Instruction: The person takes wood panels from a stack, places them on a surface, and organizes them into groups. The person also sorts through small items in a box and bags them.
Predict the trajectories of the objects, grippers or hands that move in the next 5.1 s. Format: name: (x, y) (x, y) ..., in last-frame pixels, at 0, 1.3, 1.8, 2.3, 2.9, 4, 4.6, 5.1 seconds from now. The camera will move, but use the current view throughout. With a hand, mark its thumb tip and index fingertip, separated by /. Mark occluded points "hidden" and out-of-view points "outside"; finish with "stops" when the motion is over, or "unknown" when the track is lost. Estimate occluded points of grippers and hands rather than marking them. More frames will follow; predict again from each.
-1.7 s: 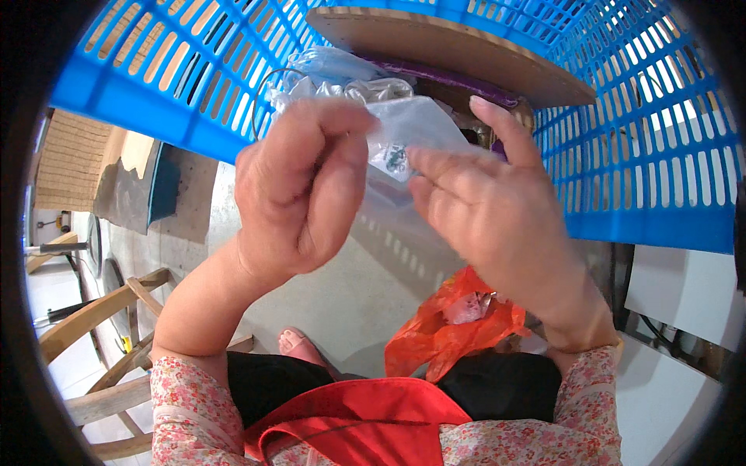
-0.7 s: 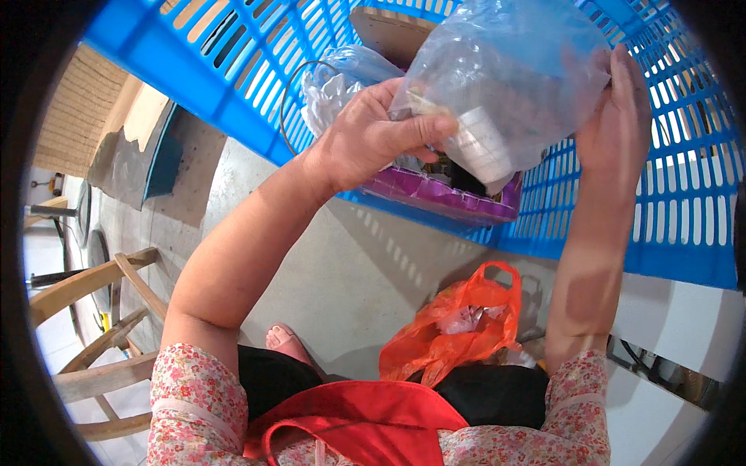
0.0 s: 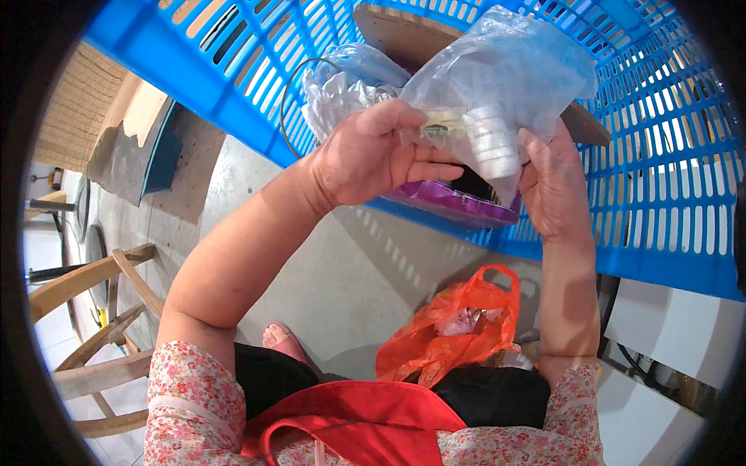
clear plastic bag of medicines: (495, 99) (364, 95) (352, 98) (389, 82) (366, 63) stops
black phone with Hello! case: (472, 184) (472, 184) (471, 177) (487, 239) (500, 275) (505, 275) (501, 269) (494, 275)
white cloth: hidden (422, 130) (422, 130) (422, 130) (416, 185) hidden hidden (408, 165)
left hand: (420, 106)/(467, 118) (371, 76)/(353, 50) (355, 94)/(340, 65) (377, 92)/(383, 45) (411, 160)/(420, 147) (442, 174)/(438, 172) (431, 165)/(433, 159) (410, 126)/(418, 122)
right hand: (527, 126)/(522, 98) (490, 130)/(496, 120) (455, 161)/(476, 157) (534, 247)/(538, 239) (553, 294)/(557, 288) (548, 299)/(555, 288) (545, 295)/(551, 284) (542, 291)/(547, 288)

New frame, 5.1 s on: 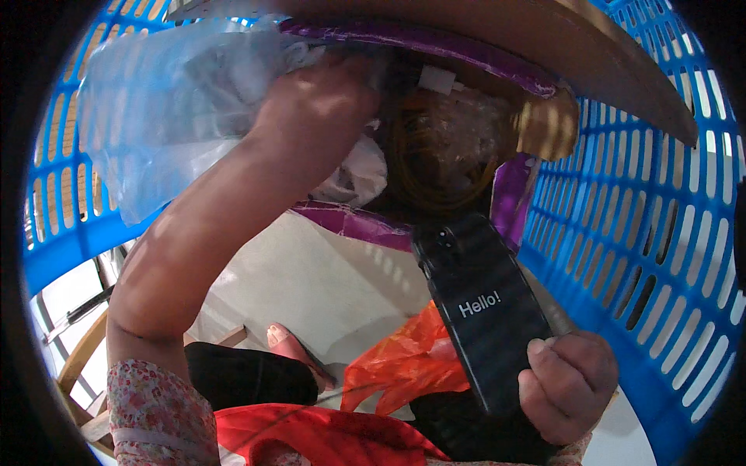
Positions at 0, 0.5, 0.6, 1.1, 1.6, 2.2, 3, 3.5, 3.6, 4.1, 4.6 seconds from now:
black phone with Hello! case: (481, 310) (479, 310) (478, 310) (474, 305) (472, 309) (476, 311) (472, 301) (490, 299) (496, 296) (495, 286) (493, 292)
white cloth: (350, 169) (337, 176) (358, 184) (340, 173) (334, 173) (333, 180) (347, 177) stops
crumpled clear plastic wrapper: (460, 134) (460, 134) (460, 134) (460, 134) (460, 134) (460, 134) (460, 134) (460, 134) (460, 134) (442, 134) (409, 80)
left hand: (344, 110)/(359, 99) (310, 137)/(321, 128) (341, 139)/(345, 131) (336, 120)/(354, 112) (311, 130)/(328, 124) (306, 136)/(325, 125) (350, 127)/(362, 110) (364, 139)/(372, 126) (400, 149)/(409, 136) (409, 138)/(407, 130) (337, 80)/(343, 70)
right hand: (525, 371)/(527, 377) (522, 370)/(527, 377) (523, 370)/(529, 377) (521, 365)/(529, 375) (522, 367)/(530, 378) (519, 369)/(528, 377) (518, 354)/(527, 368) (530, 360)/(537, 369) (533, 359)/(538, 365) (529, 357)/(530, 354) (526, 361)/(525, 359)

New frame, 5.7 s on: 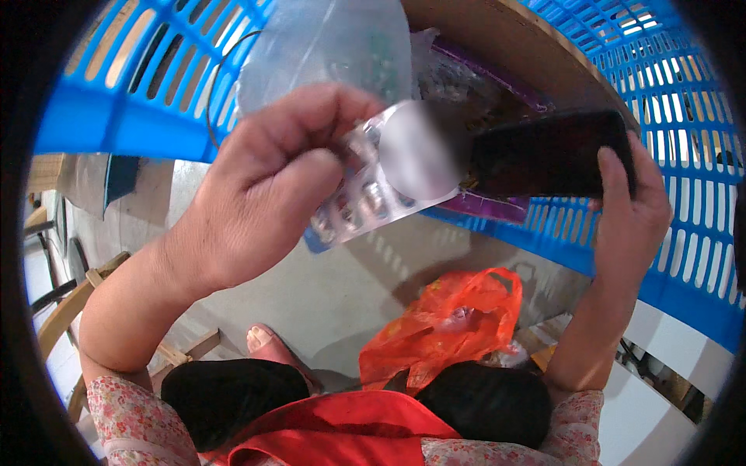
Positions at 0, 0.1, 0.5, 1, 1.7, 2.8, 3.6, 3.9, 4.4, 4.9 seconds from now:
black phone with Hello! case: (550, 155) (539, 129) (467, 136) hidden hidden hidden hidden hidden hidden hidden
silver pill blister pack: (379, 177) (327, 205) (324, 183) (316, 225) (329, 206) hidden hidden hidden (313, 210) (270, 246)
orange plastic bag: (445, 326) (445, 326) (445, 326) (445, 326) (445, 326) (445, 326) (445, 326) (445, 326) (445, 326) (432, 296)
pack of blue face masks: hidden hidden hidden (308, 11) (454, 91) (493, 109) stops
red cloth bundle: hidden hidden hidden hidden (423, 146) (442, 161) stops
crumpled clear plastic wrapper: (449, 79) (449, 79) (449, 79) (449, 79) (449, 79) (449, 79) (386, 113) (387, 116) (366, 113) (366, 113)
left hand: (323, 166)/(380, 113) (289, 197)/(331, 145) (292, 195)/(309, 147) (287, 235)/(319, 201) (314, 188)/(338, 148) (308, 212)/(330, 190) (312, 220)/(330, 195) (302, 223)/(330, 199) (294, 199)/(331, 170) (239, 232)/(272, 214)
right hand: (596, 148)/(611, 132) (577, 114)/(591, 96) (460, 113)/(466, 103) (307, 121)/(288, 77) (487, 117)/(477, 91) (397, 137)/(398, 122) (427, 91)/(431, 80) (411, 101)/(410, 76) (491, 328)/(505, 274) (495, 313)/(486, 299)

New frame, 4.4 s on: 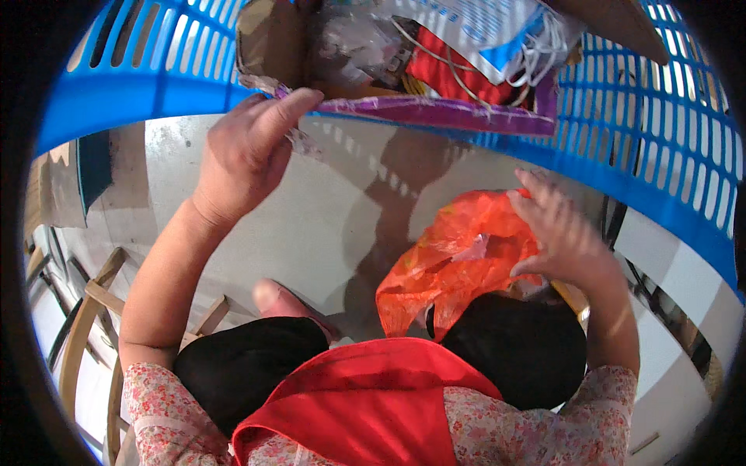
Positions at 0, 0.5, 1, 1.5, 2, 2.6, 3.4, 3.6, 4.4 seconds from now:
silver pill blister pack: (301, 142) (255, 195) (251, 387) (264, 278) (621, 23) outside hidden hidden hidden
orange plastic bag: (460, 256) (447, 222) outside outside outside outside (388, 3) stops
left hand: (277, 134)/(317, 91) (217, 188)/(251, 157) (219, 394)/(225, 373) (253, 282)/(247, 251) outside (204, 110)/(226, 78) (301, 461)/(283, 439) (284, 454)/(273, 435) unknown
right hand: (514, 256)/(526, 196) (513, 238)/(503, 223) (515, 10)/outside (507, 226)/(494, 73) (606, 54)/(600, 8) (527, 66)/(531, 49) (327, 336)/(364, 339) outside unknown

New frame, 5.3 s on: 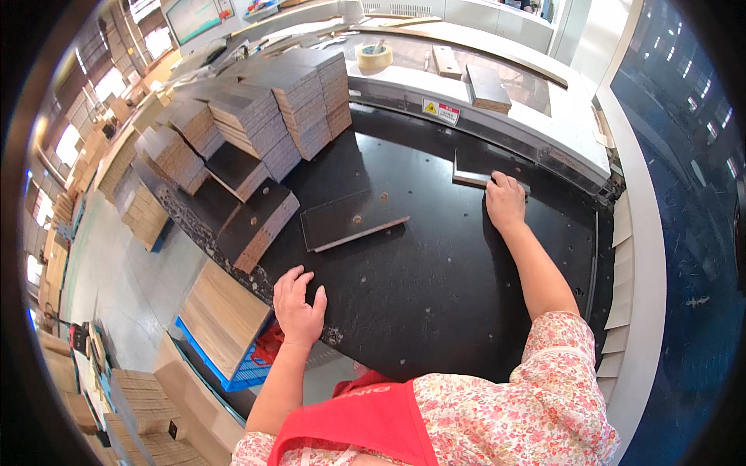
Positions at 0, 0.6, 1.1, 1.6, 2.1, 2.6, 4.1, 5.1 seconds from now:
dark wood panel with drilled holes: (484, 171) (450, 182) (350, 213) stops
dark wood panel with drilled holes: (232, 164) (232, 164) (232, 164) (229, 163) (253, 155) (420, 178) (538, 200) (584, 195)
left hand: (320, 290)/(309, 275) (311, 265)/(291, 245) (334, 274)/(318, 240) (333, 270)/(319, 241) (332, 270)/(321, 239) (323, 272)/(315, 241) (311, 270)/(306, 240) (304, 273)/(303, 243)
right hand: (488, 190)/(490, 186) (470, 210)/(467, 197) (319, 211)/(315, 194) (245, 186)/(252, 160) (274, 113)/(277, 114) (486, 172)/(483, 166) (531, 217)/(534, 220) (580, 204)/(588, 210)

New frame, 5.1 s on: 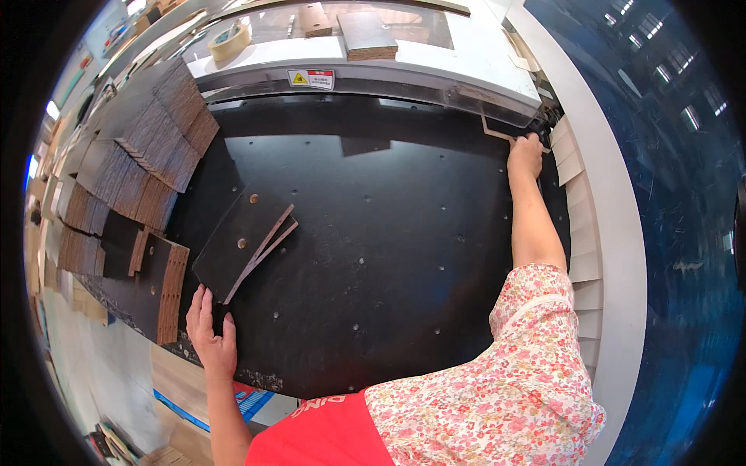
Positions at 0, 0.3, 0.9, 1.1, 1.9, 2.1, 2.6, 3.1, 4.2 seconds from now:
left hand: (224, 318)/(209, 289) (225, 317)/(208, 288) (233, 320)/(211, 293) (236, 297)/(222, 267) (232, 302)/(214, 272) (229, 318)/(209, 284) (227, 321)/(209, 286) (236, 322)/(214, 288) (310, 418)/(300, 413)
right hand: (510, 138)/(522, 142) (482, 131)/(513, 146) (487, 98)/(511, 108) (477, 87)/(501, 93) (483, 96)/(510, 108) (491, 105)/(517, 126) (494, 121)/(515, 141) (486, 122)/(501, 130) (273, 440)/(259, 441)

